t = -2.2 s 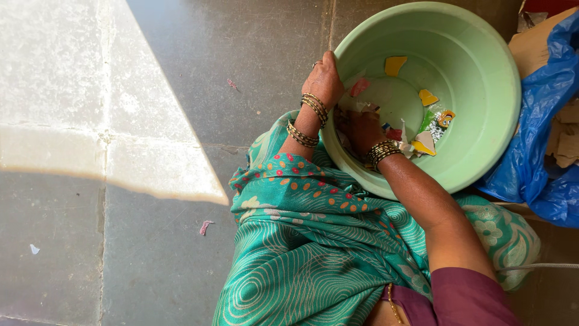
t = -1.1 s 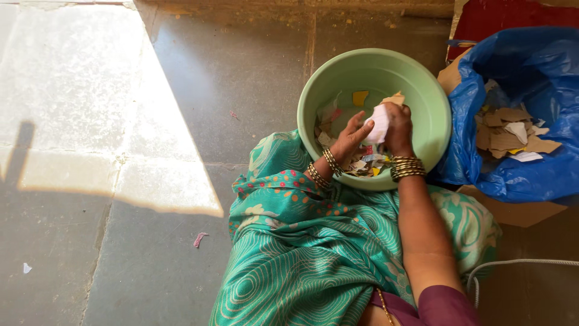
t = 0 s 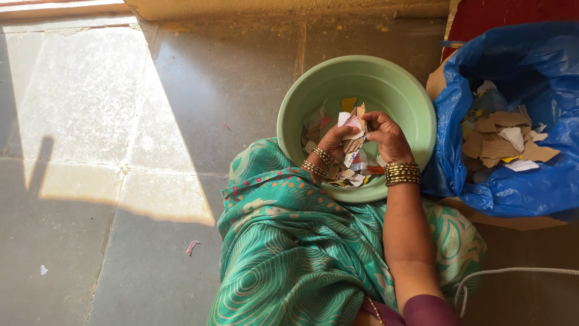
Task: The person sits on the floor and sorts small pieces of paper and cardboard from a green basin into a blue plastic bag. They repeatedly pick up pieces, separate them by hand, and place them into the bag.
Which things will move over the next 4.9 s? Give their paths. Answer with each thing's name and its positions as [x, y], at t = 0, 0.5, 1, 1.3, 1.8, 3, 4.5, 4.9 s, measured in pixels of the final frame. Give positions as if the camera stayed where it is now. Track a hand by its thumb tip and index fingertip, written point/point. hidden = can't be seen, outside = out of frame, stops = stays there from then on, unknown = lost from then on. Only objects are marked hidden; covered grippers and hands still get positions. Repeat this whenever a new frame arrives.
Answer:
handful of white paper and cardboard scraps: [352, 127] [345, 129] [335, 128] [331, 127] [331, 129] [342, 132] stops
brown and yellow cardboard scrap: hidden [377, 116] [364, 116] [373, 121] [506, 132] [506, 132] hidden hidden
narrow brown cardboard strip: hidden [364, 123] [353, 127] [348, 127] [349, 129] [432, 117] hidden hidden
left hand: [356, 128]/[361, 120] [348, 129]/[351, 120] [338, 125]/[338, 117] [334, 123]/[333, 116] [335, 125]/[336, 117] [342, 135]/[354, 126] stops
right hand: [368, 137]/[364, 117] [373, 122]/[380, 112] [362, 124]/[367, 110] [375, 124]/[379, 114] [426, 108]/[439, 94] [377, 120]/[379, 108] [352, 144]/[354, 117] [358, 137]/[363, 111]

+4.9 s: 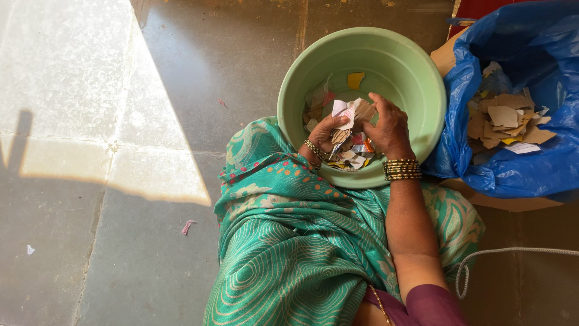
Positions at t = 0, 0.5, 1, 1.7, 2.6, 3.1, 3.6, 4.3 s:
handful of white paper and cardboard scraps: [346, 118] [336, 115] [333, 115] [337, 115] [342, 114] stops
small tan cardboard scrap: [365, 110] [436, 96] hidden hidden hidden hidden hidden hidden
torn white paper piece: hidden hidden hidden [424, 90] [502, 102] stops
corrugated cardboard scrap: hidden hidden [343, 123] [347, 124] [353, 119] [353, 115] [358, 113] [373, 106]
blue and white printed carton piece: hidden hidden [343, 138] [347, 139] [357, 134] stops
left hand: [345, 118]/[355, 109] [340, 112]/[342, 106] [335, 107]/[333, 102] [339, 109]/[338, 104] [340, 108]/[341, 102] [338, 109]/[343, 104] [335, 108]/[342, 105] [343, 112]/[346, 104]
right hand: [364, 123]/[371, 94] [448, 99]/[449, 89] [369, 128]/[365, 124] [446, 107]/[445, 96] [365, 109]/[363, 103] [352, 123]/[356, 103] [358, 122]/[361, 101] [379, 111]/[379, 98]

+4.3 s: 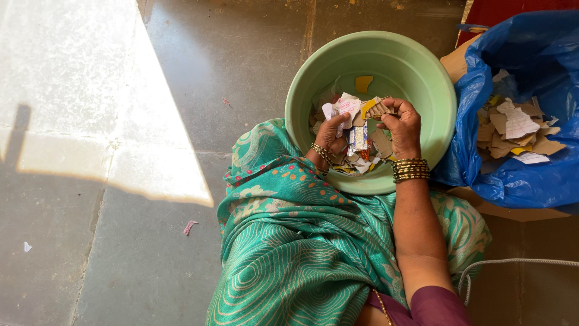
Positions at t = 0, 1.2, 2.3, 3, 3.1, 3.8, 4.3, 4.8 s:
corrugated cardboard scrap: [378, 110] [534, 111] [506, 157] [506, 157] [506, 157] [506, 157] [506, 157] hidden
flat brown cardboard piece: [360, 118] [356, 118] [373, 122] [508, 124] stops
pink-printed white paper scrap: [349, 107] [344, 109] [357, 114] [358, 115] [360, 118] [526, 139] stops
blue and white printed carton piece: [358, 138] [353, 140] [358, 145] [356, 145] [357, 146] [357, 139] [412, 107] [500, 150]
left hand: [348, 115]/[351, 107] [344, 119]/[345, 109] [353, 121]/[355, 114] [353, 122]/[353, 113] [354, 123]/[355, 115] [349, 120]/[352, 116] [344, 121]/[345, 119] [354, 131]/[362, 121]
right hand: [384, 115]/[385, 103] [532, 121]/[554, 105] [382, 114]/[386, 104] [411, 104]/[420, 94] [374, 116]/[387, 99] [479, 109]/[501, 92] [425, 107]/[431, 89] [384, 117]/[398, 96]

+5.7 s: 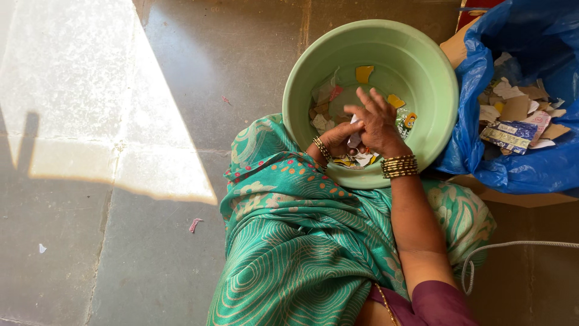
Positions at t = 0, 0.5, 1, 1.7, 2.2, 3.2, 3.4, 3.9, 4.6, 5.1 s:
handful of white paper and cardboard scraps: [356, 129] [514, 105] hidden hidden hidden hidden hidden hidden hidden hidden
handful of colourful cardboard and foil scraps: hidden [360, 145] [360, 145] [354, 147] [351, 155] [352, 155] [353, 158] [384, 94] [360, 106] [351, 106]
long tan cardboard piece: hidden hidden hidden hidden hidden hidden hidden [385, 111] [358, 114] [350, 113]
left hand: [359, 121]/[369, 132] [337, 105]/[332, 103] [341, 94]/[336, 86] [352, 97]/[349, 88] [353, 99]/[351, 90] [353, 98]/[351, 90] [351, 99]/[350, 91] [348, 87]/[340, 81] [348, 95]/[362, 92] [329, 91]/[353, 82]
right hand: [363, 125]/[352, 111] [522, 104]/[563, 100] [369, 129]/[380, 118] [342, 137]/[360, 126] [337, 158]/[336, 146] [338, 154]/[334, 145] [341, 156]/[340, 150] [385, 101]/[384, 83] [357, 128]/[371, 84] [377, 103]/[386, 80]

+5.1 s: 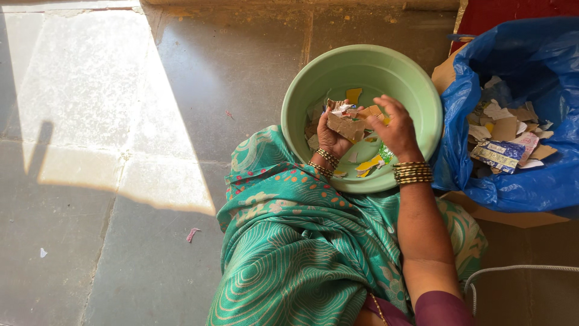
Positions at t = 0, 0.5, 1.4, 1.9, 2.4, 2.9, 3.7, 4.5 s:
handful of colourful cardboard and foil scraps: [346, 120] [345, 121] [345, 120] [344, 121] [343, 121] [346, 123] [349, 128] [357, 129]
short brown cardboard strip: [369, 112] [378, 108] [483, 124] [483, 124] [483, 124] hidden hidden hidden
long tan cardboard piece: [346, 128] [345, 132] [346, 130] [345, 132] [347, 136] [526, 86] [495, 109] [495, 109]
silver foil wrapper scrap: [344, 109] [343, 111] [342, 109] [336, 110] [335, 114] [338, 117] [355, 119] [516, 107]
left hand: [327, 108]/[348, 100] [330, 108]/[352, 99] [331, 109]/[349, 104] [326, 109]/[342, 104] [327, 110]/[342, 105] [330, 110]/[344, 105] [343, 112]/[356, 112] [363, 125]/[373, 126]
right hand: [370, 119]/[378, 98] [391, 109]/[398, 96] [354, 146]/[359, 124] [349, 147]/[359, 128] [352, 146]/[362, 134] [500, 104]/[516, 106] [354, 127]/[361, 111] [370, 125]/[369, 114]

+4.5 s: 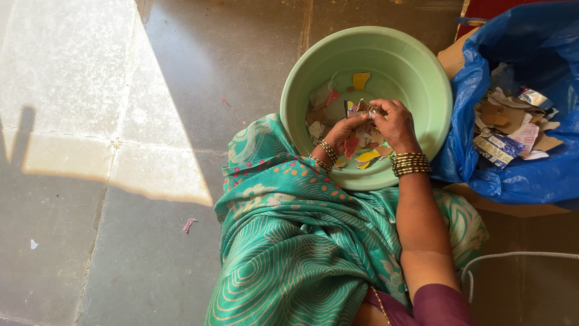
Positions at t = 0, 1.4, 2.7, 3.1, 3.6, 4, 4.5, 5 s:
handful of colourful cardboard and foil scraps: [359, 119] [359, 130] [362, 125] [361, 120] hidden hidden hidden hidden
left hand: [366, 114]/[376, 115] [343, 102]/[365, 109] [357, 121]/[360, 109] [363, 112]/[354, 89] [379, 277]/outside [380, 264]/[455, 304] [373, 250]/[430, 276] [351, 220]/[395, 239]
right hand: [373, 115]/[373, 103] [375, 119]/[373, 107] [465, 90]/[467, 93] [442, 102]/[449, 93] [413, 111]/[417, 104] [394, 117]/[395, 111] [336, 143]/[333, 128] [346, 168]/[341, 162]

